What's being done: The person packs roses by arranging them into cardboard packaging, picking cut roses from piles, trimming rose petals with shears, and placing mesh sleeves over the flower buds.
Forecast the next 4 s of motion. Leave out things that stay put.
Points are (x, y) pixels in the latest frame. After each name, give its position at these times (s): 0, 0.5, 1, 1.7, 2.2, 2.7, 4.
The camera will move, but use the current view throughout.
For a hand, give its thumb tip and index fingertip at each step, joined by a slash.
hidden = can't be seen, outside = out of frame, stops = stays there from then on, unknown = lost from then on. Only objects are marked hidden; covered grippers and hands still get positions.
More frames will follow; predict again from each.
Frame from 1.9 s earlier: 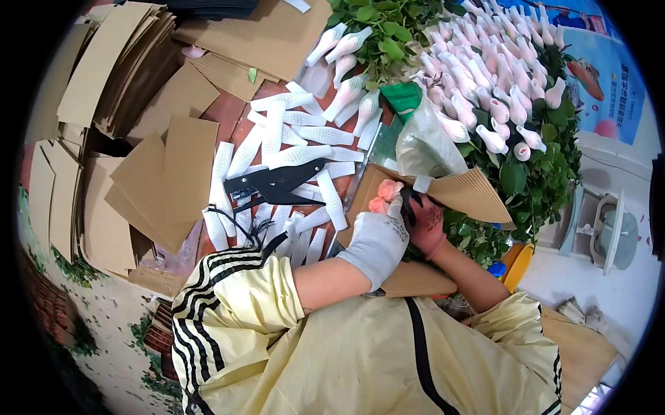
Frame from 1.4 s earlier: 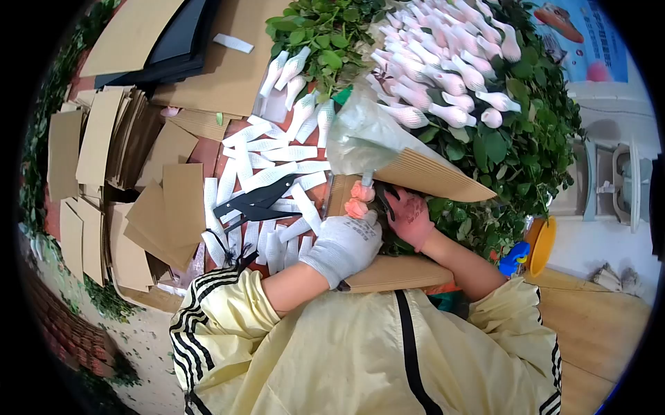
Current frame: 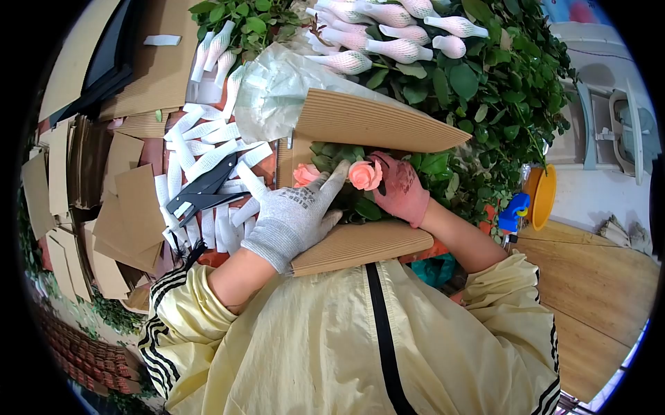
pink rose with leafy stem: (366, 174) (607, 224) (577, 375) hidden hidden hidden hidden
pink rose with leafy stem: hidden hidden hidden hidden (517, 53) hidden (377, 191)
left hand: (335, 217)/(340, 164) (329, 210)/(316, 156) (316, 192)/(323, 153) (314, 200)/(318, 156) (326, 214)/(319, 163) (328, 214)/(321, 163) (352, 194)/(358, 176)
right hand: (371, 184)/(367, 159) (610, 230)/(613, 222) unknown

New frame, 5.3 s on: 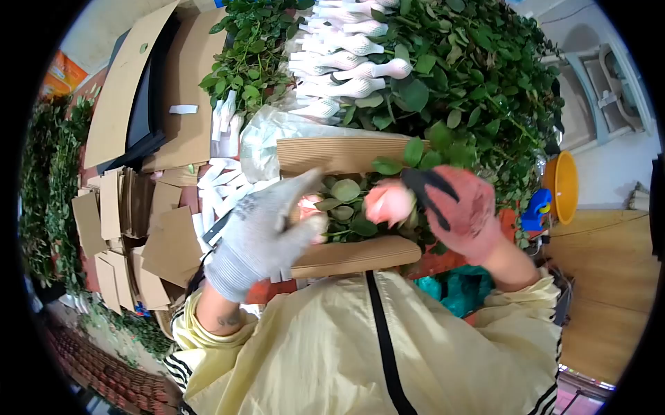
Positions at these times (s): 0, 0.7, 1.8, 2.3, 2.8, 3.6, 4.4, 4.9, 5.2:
pink rose with leafy stem: (395, 202) (313, 188) stops
long-stemmed salmon-pink rose: hidden hidden hidden hidden hidden outside hidden hidden (649, 209)
left hand: (321, 224)/(320, 179) (322, 237)/(321, 209) (322, 226)/(318, 192) (323, 230)/(316, 194) (320, 227)/(318, 192) (327, 228)/(320, 192) (321, 227)/(317, 190) (431, 218)/(475, 149) (511, 42)/outside
right hand: (423, 217)/(414, 189) (337, 196)/(333, 188) outside unknown

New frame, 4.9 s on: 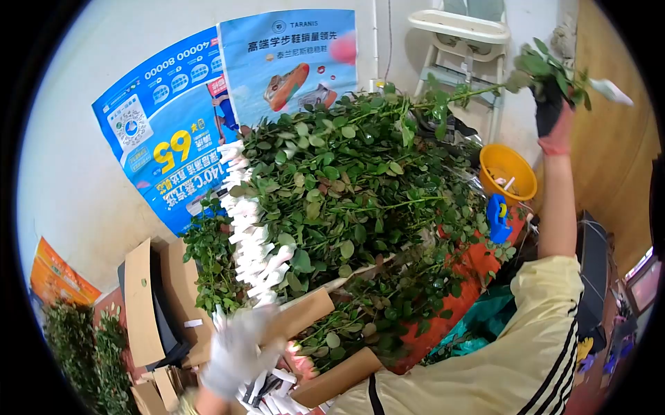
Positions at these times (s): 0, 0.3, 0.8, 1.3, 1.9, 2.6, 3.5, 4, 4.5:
long-stemmed salmon-pink rose: (519, 81) (530, 116) (539, 143) (535, 145) (497, 193) (302, 339) (336, 340) (348, 343) (353, 351)
white mesh bud sleeve: (610, 91) (629, 145) (624, 168) (600, 167) (453, 215) (273, 352) hidden hidden hidden
left hand: (280, 340)/(274, 307) (329, 170)/(308, 128) (365, 136)/(364, 129) (308, 146)/(305, 126) (312, 228)/(311, 204) (263, 359)/(261, 345) (327, 375)/(300, 328) (341, 362)/(328, 334) (352, 363)/(344, 342)
right hand: (538, 84)/(541, 75) (562, 125)/(565, 114) (570, 158)/(570, 145) (564, 152)/(559, 144) (513, 218)/(508, 191) (325, 349)/(307, 331) (357, 335)/(336, 323) (359, 339)/(340, 323) (355, 347)/(337, 325)

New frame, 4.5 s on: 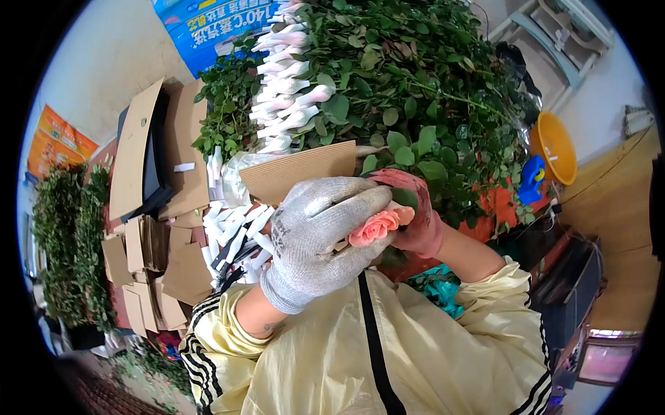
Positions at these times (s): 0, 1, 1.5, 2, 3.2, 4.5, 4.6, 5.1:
long-stemmed salmon-pink rose: (380, 223) (396, 217) (392, 217) (331, 185) (471, 284) (529, 318) stops
long metal tweezers: hidden hidden hidden hidden (457, 318) (533, 365) stops
left hand: (381, 237)/(386, 197) (401, 235)/(404, 174) (397, 238)/(400, 173) (343, 194)/(337, 146) (471, 297)/(481, 251) (519, 336)/(540, 298) (519, 337)/(542, 300) (518, 328)/(543, 304)
right hand: (373, 225)/(367, 182) (383, 215)/(387, 184) (377, 214)/(385, 183) (427, 275)/(440, 253) (437, 330)/(447, 314) (516, 366)/(537, 357) (516, 366)/(540, 358) (511, 372)/(551, 363)

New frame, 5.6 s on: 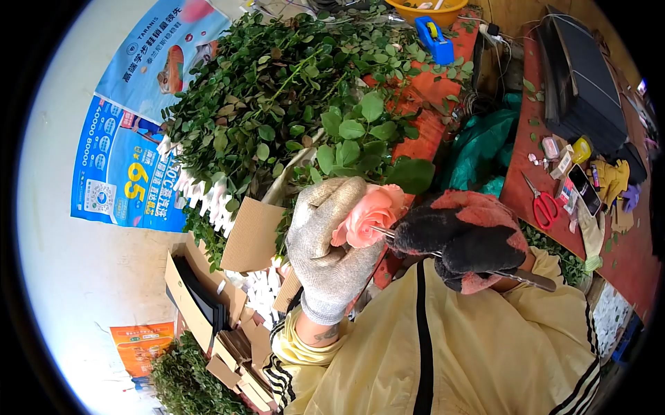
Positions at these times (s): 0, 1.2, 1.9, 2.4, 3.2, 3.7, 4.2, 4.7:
long-stemmed salmon-pink rose: (372, 214) (373, 213) (356, 209) (374, 217) (368, 217) (370, 213) (275, 214) (285, 209)
long metal tweezers: (464, 259) (462, 243) (454, 323) (475, 227) (459, 194) (466, 191) hidden hidden
left hand: (390, 229)/(359, 187) (388, 226)/(361, 181) (368, 226)/(340, 177) (372, 231)/(365, 179) (377, 226)/(370, 176) (374, 227)/(365, 174) (288, 227)/(250, 192) (295, 226)/(256, 188)
right hand: (430, 275)/(467, 242) (457, 250)/(458, 229) (483, 340)/(421, 330) (466, 255)/(455, 205) (450, 230)/(438, 167) (469, 239)/(446, 163) (361, 280)/(351, 274) (389, 260)/(354, 245)

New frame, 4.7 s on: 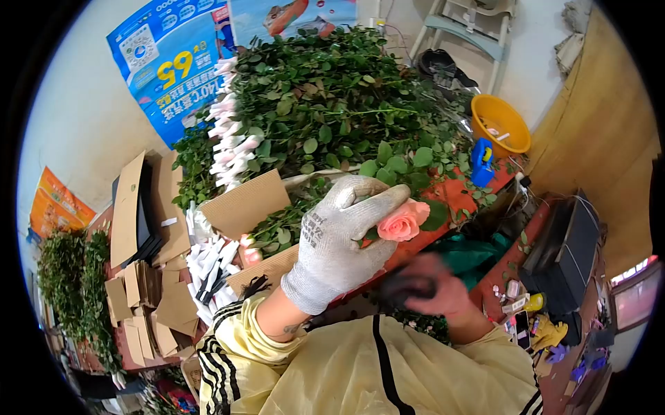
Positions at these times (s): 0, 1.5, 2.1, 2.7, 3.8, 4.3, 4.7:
long-stemmed salmon-pink rose: (403, 220) (230, 230) (235, 230) (244, 238) (241, 235) stops
left hand: (391, 235)/(399, 191) (255, 260)/(253, 255) (259, 267)/(252, 243) (263, 272)/(257, 251) (253, 261)/(252, 250) (254, 260)/(253, 248) (241, 247)/(244, 238)
right hand: (402, 299)/(388, 274) (261, 228)/(253, 225) (265, 233)/(254, 226) (265, 236)/(256, 233) (262, 232)/(258, 229) (262, 238)/(261, 235) (262, 237)/(257, 227)

